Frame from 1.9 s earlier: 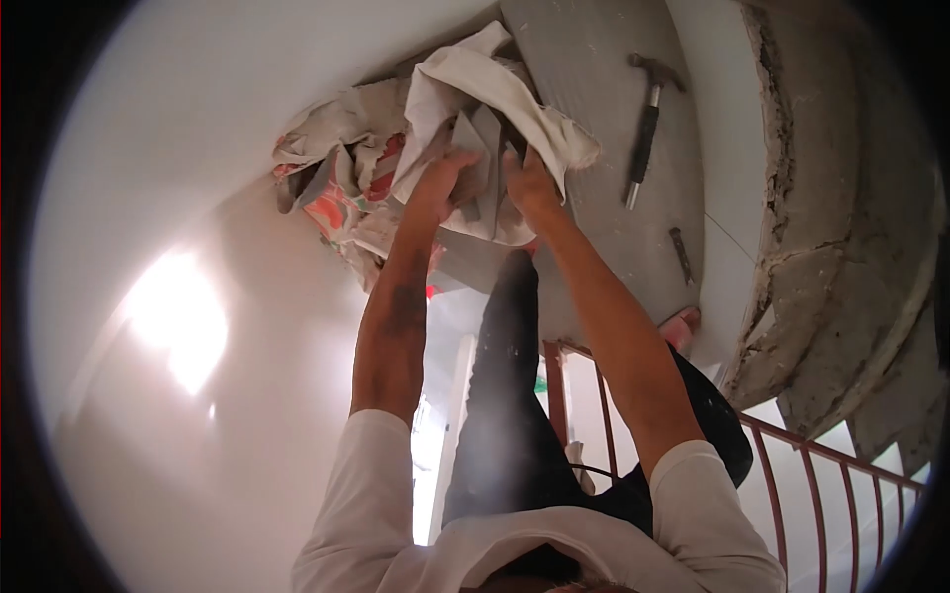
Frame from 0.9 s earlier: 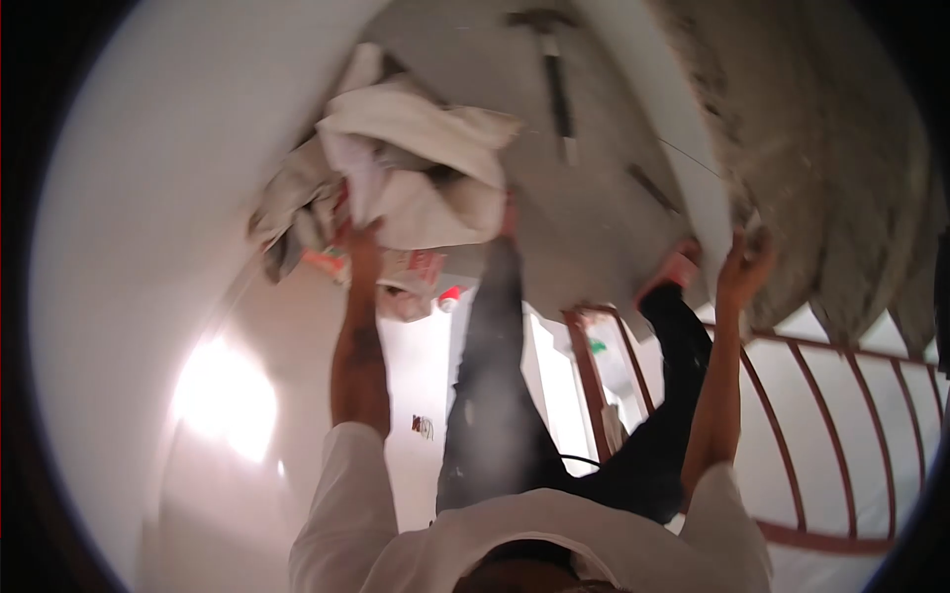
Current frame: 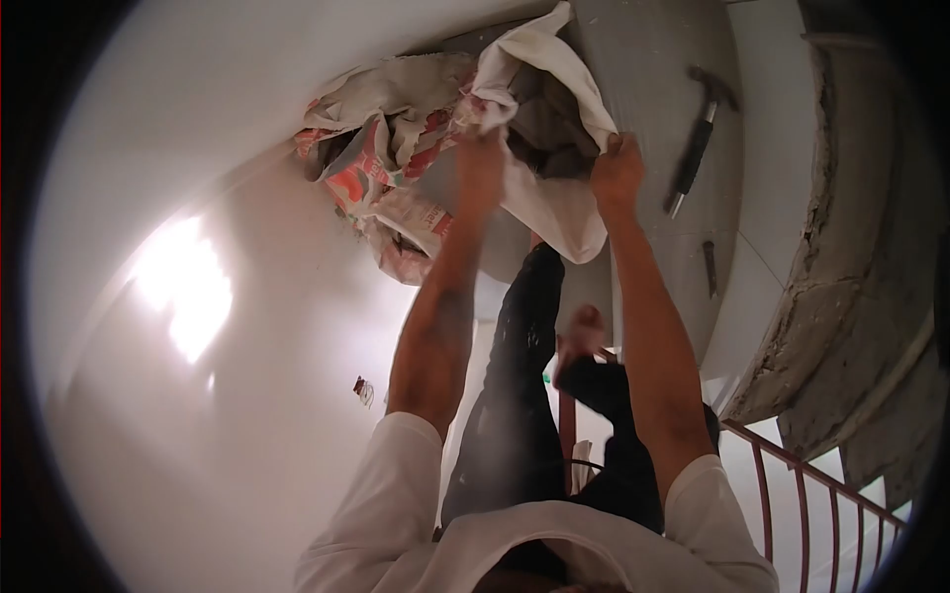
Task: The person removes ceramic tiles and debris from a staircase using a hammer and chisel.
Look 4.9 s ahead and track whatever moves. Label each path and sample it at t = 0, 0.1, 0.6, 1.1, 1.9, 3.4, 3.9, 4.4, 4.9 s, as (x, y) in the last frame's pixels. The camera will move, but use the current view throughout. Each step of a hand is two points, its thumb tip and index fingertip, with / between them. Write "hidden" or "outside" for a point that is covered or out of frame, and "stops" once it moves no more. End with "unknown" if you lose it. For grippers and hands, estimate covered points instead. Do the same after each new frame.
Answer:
claw hammer with black grip: (699, 133) (699, 133) (699, 133) (699, 133) (699, 133) (450, 310) (568, 337) (664, 321) (871, 347)
steel chisel: (710, 267) (710, 267) (710, 267) (710, 267) (710, 267) (774, 382) (844, 312) (845, 269) (849, 277)
white woven rubble sack: (543, 136) (548, 145) (542, 159) (532, 144) (540, 160) stops
left hand: (495, 147)/(489, 126) (514, 170)/(503, 160) (470, 143)/(459, 143) (465, 126)/(448, 120) (680, 246)/(682, 213) (442, 333)/(431, 323) (552, 371)/(545, 361) (644, 357)/(633, 349) (848, 402)/(838, 386)
right hand: (608, 137)/(610, 139) (611, 155)/(612, 163) (655, 184)/(644, 195) (642, 182)/(635, 186) (817, 518)/(821, 525) (775, 395)/(773, 390) (847, 329)/(842, 321) (847, 292)/(844, 276) (850, 298)/(851, 281)

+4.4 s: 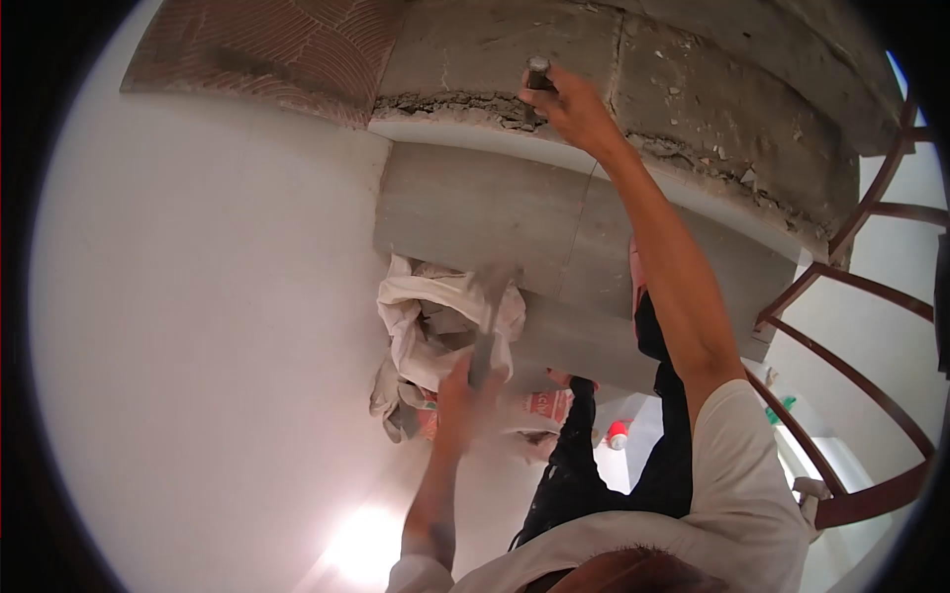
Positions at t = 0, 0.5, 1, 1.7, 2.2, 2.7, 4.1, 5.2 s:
claw hammer with black grip: (485, 338) (456, 116) hidden hidden hidden (475, 46) (505, 82) (515, 103)
left hand: (499, 370)/(486, 374) (483, 154)/(464, 185) unknown
right hand: (537, 93)/(535, 92) (540, 87)/(539, 80) (546, 97)/(540, 89) (544, 102)/(539, 90) (546, 98)/(541, 80) (544, 106)/(541, 85) (540, 115)/(542, 96) (541, 120)/(539, 103)

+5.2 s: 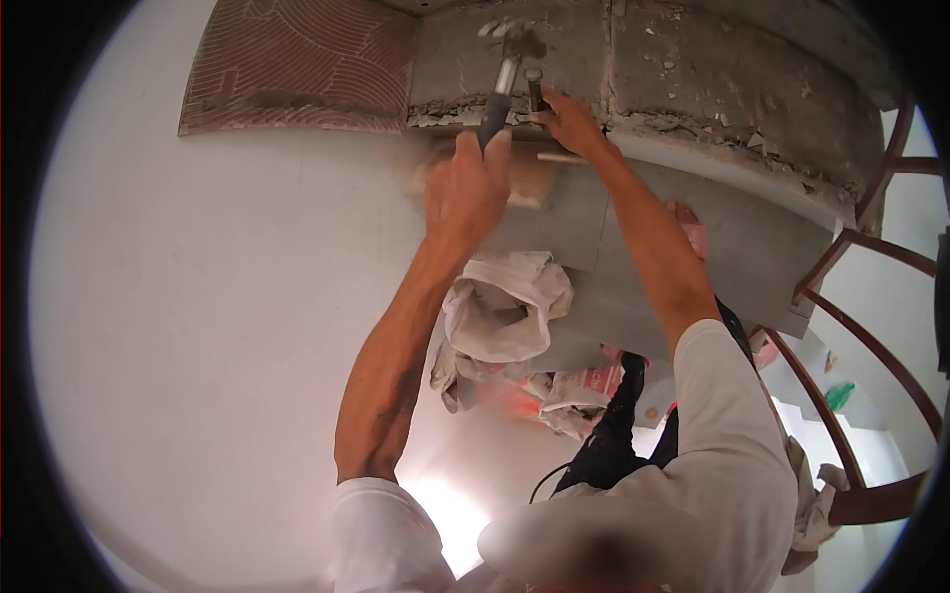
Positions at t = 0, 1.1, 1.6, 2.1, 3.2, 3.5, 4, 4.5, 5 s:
claw hammer with black grip: (497, 110) (565, 331) (622, 340) (663, 327) (652, 277) (693, 234) (732, 181) (679, 151) (820, 203)
steel chisel: (536, 95) (815, 166) (852, 174) (819, 171) (712, 135) (717, 134) (709, 123) stops
left hand: (503, 138)/(478, 159) (561, 354)/(556, 365) (621, 362)/(608, 380) (658, 353)/(637, 361) (654, 320)/(631, 319) (780, 324)/(727, 269) (824, 267)/(770, 254) (750, 227)/(702, 206) (858, 301)/(796, 273)
right hand: (544, 113)/(543, 97) (807, 168)/(816, 150) (843, 180)/(843, 161) (812, 179)/(810, 171) (719, 147)/(714, 136) (719, 150)/(714, 136) (715, 140)/(711, 122) (721, 144)/(717, 128) (712, 144)/(710, 129)

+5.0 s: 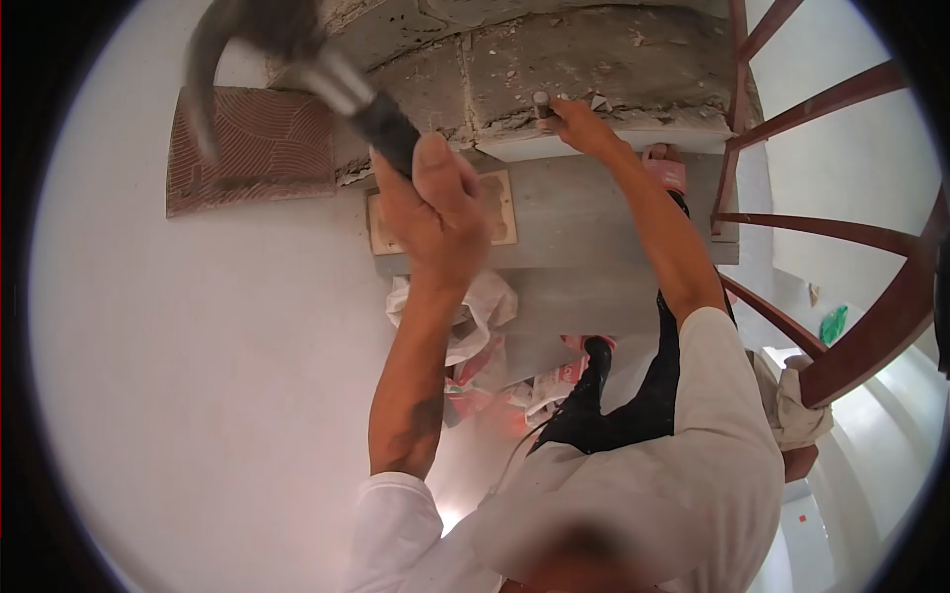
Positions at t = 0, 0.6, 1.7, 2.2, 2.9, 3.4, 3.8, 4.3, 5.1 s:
claw hammer with black grip: (378, 122) (452, 182) (513, 165) (505, 161) (499, 159) (487, 180) (484, 231) (539, 231) (605, 158)
steel chisel: (543, 108) (542, 115) (546, 113) (548, 115) (546, 115) (541, 112) (591, 81) (651, 98) (653, 112)
left hand: (433, 136)/(454, 153) (499, 189)/(481, 188) (523, 200)/(499, 203) (516, 187)/(494, 198) (512, 192)/(491, 199) (507, 199)/(495, 204) (496, 257)/(487, 266) (545, 259)/(531, 267) (600, 190)/(577, 190)
right hand: (547, 120)/(547, 109) (547, 125)/(547, 116) (551, 125)/(546, 109) (552, 124)/(549, 119) (547, 126)/(546, 118) (543, 125)/(541, 110) (584, 101)/(587, 87) (652, 111)/(655, 98) (651, 120)/(649, 110)

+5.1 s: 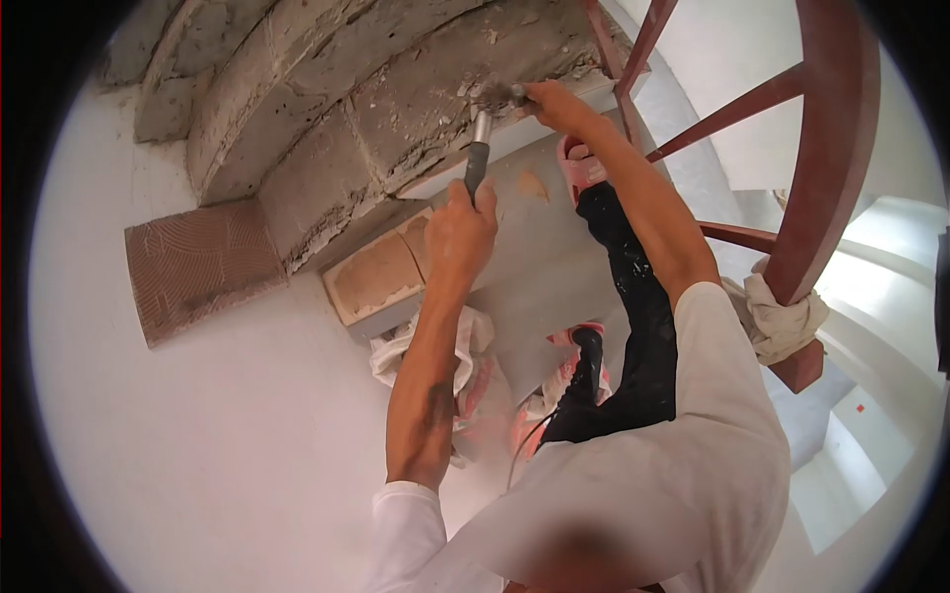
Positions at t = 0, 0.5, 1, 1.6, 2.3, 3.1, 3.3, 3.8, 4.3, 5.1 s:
claw hammer with black grip: (477, 160) (494, 164) (500, 165) (505, 166) (501, 170) (497, 159) (487, 201) (505, 161) (479, 224) (460, 378)
steel chisel: (521, 96) (529, 98) (527, 105) (530, 100) (529, 103) (526, 100) (527, 104) (528, 103) (530, 109) (508, 72)
left hand: (483, 191)/(465, 199) (498, 190)/(478, 200) (508, 197)/(487, 206) (513, 206)/(489, 211) (511, 207)/(490, 219) (505, 196)/(486, 200) (513, 205)/(491, 210) (515, 196)/(492, 207) (494, 247)/(478, 255) (468, 390)/(471, 395)
right hand: (521, 105)/(517, 97) (523, 105)/(518, 98) (530, 113)/(514, 99) (535, 114)/(518, 99) (529, 115)/(518, 104) (530, 107)/(517, 94) (532, 112)/(521, 98) (530, 107)/(523, 98) (522, 116)/(524, 102) (475, 67)/(494, 65)

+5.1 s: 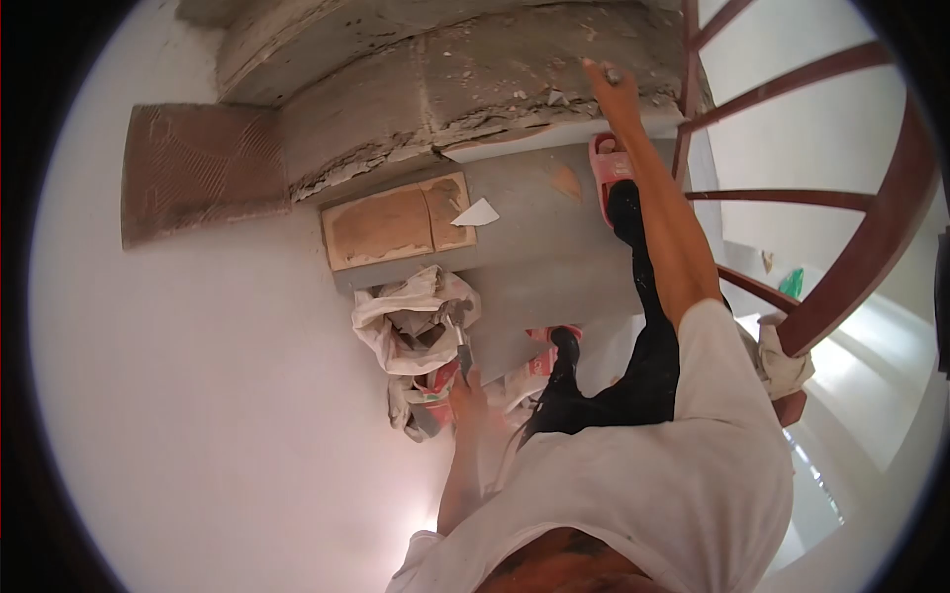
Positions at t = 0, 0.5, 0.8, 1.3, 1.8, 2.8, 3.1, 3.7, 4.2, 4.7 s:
claw hammer with black grip: (463, 353) (476, 377) (480, 374) (482, 319) (484, 250) (340, 329) (496, 233) (490, 232) (429, 264) (350, 326)
steel chisel: (612, 77) (494, 179) (466, 180) (496, 162) (504, 165) (489, 159) stops
left hand: (471, 367)/(469, 372) (484, 384)/(487, 394) (489, 380)/(494, 393) (491, 332)/(494, 344) (506, 243)/(515, 252) (356, 320)/(382, 311) (512, 234)/(521, 246) (508, 232)/(519, 246) (448, 246)/(457, 248) (361, 301)/(383, 290)
right hand: (586, 61)/(597, 65) (486, 195)/(483, 190) (461, 192)/(457, 191) (486, 178)/(482, 171) (490, 182)/(493, 176) (485, 170)/(488, 164) (481, 171)/(483, 164) (481, 168)/(486, 162) (479, 166)/(483, 160) (481, 167)/(490, 165)

